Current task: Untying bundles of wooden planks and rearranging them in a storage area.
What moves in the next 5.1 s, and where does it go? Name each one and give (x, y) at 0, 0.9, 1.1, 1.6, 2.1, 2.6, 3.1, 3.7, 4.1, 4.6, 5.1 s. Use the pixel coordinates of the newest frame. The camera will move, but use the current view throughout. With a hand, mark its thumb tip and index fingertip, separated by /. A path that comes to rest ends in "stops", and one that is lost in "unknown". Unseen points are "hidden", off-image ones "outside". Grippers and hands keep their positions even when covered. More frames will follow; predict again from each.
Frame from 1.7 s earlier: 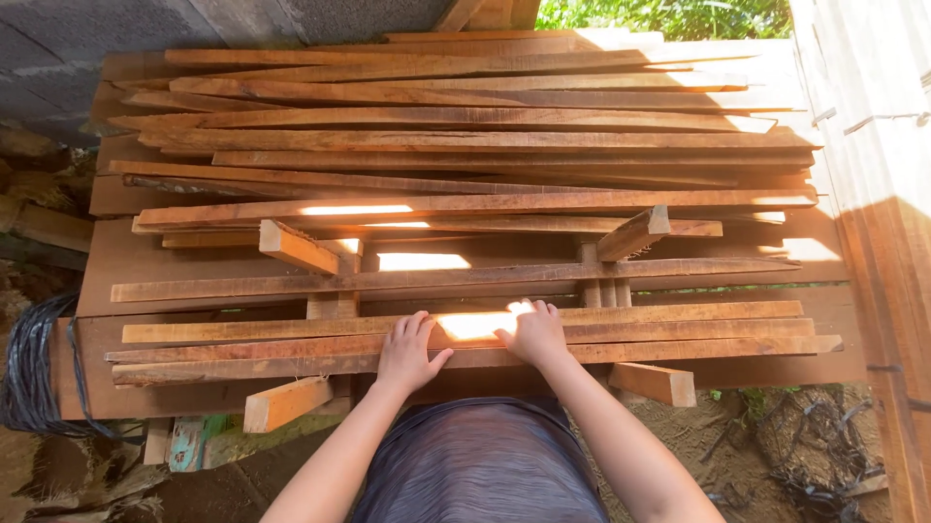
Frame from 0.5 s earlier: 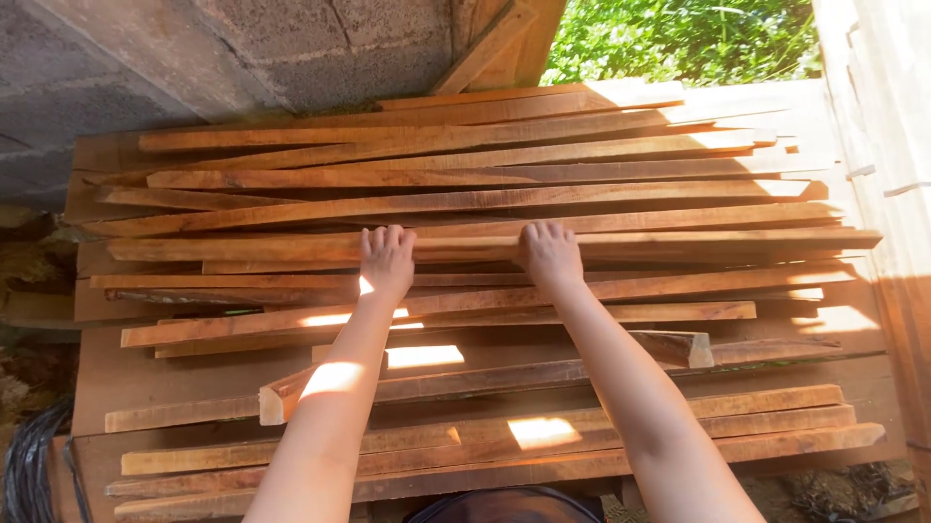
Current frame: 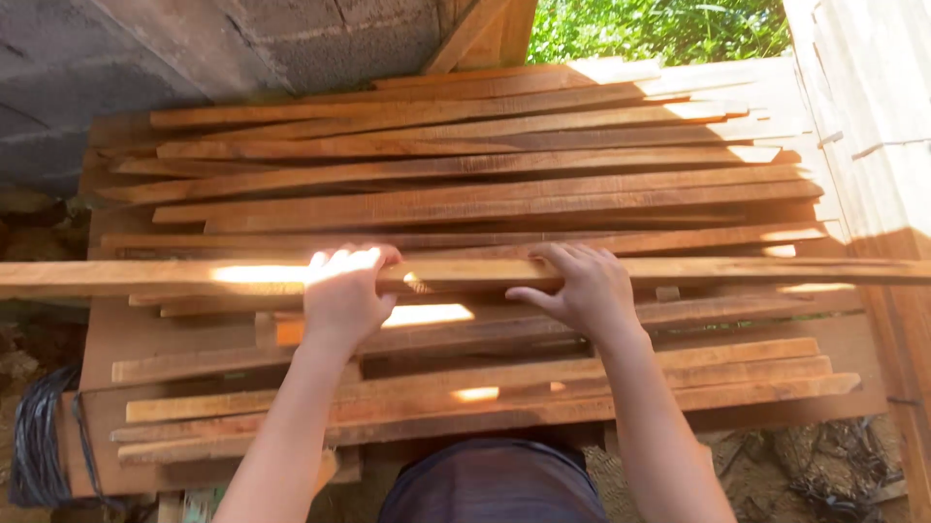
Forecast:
long pale wooden plank with split end: (477, 272) (486, 395) (484, 392) (491, 390) stops
left hand: (393, 299)/(394, 261) (428, 426)/(417, 397) (434, 427)/(420, 392) (436, 427)/(422, 392) (434, 428)/(425, 386) (437, 435)/(428, 389) (439, 431)/(431, 388) (441, 432)/(428, 383) (441, 436)/(423, 384) (441, 434)/(426, 385) (471, 438)/(455, 386)
right hand: (523, 294)/(535, 257) (508, 409)/(521, 392) (507, 409)/(522, 389) (505, 408)/(517, 388) (491, 409)/(505, 382) (483, 410)/(500, 384) (480, 402)/(497, 382) (475, 409)/(490, 392) (474, 408)/(480, 387) (476, 403)/(482, 385) (477, 405)/(496, 385)

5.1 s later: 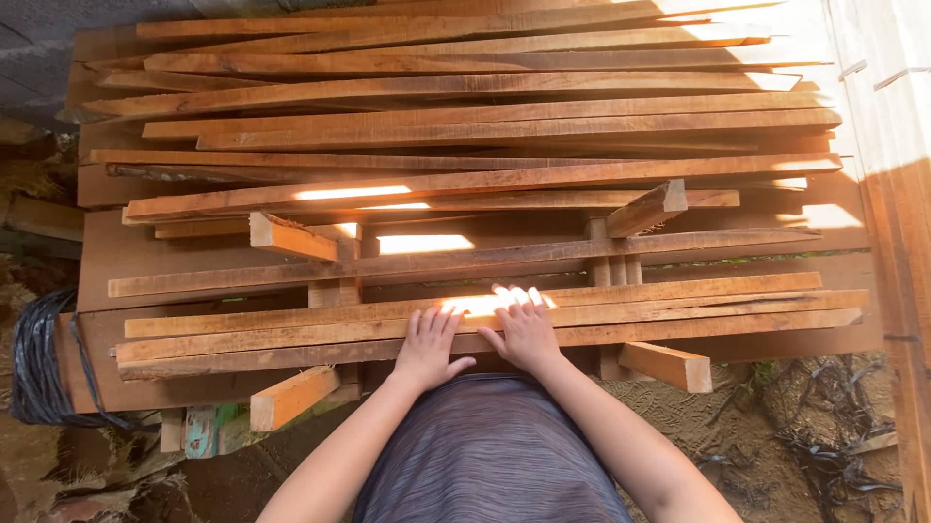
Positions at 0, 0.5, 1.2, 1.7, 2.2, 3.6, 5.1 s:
long reddish-brown wooden plank: (483, 180) (483, 180) (483, 180) (477, 184) (481, 159) (491, 301) (487, 305)
left hand: (472, 366)/(457, 316) (460, 361)/(458, 315) (459, 284)/(452, 275) (418, 203)/(412, 183) (396, 188)/(379, 159) (433, 330)/(419, 303) (449, 366)/(426, 298)
right hand: (479, 332)/(498, 315) (482, 318)/(496, 294) (470, 299)/(481, 289) (526, 189)/(530, 166) (554, 173)/(555, 128) (531, 306)/(539, 303) (487, 305)/(509, 302)

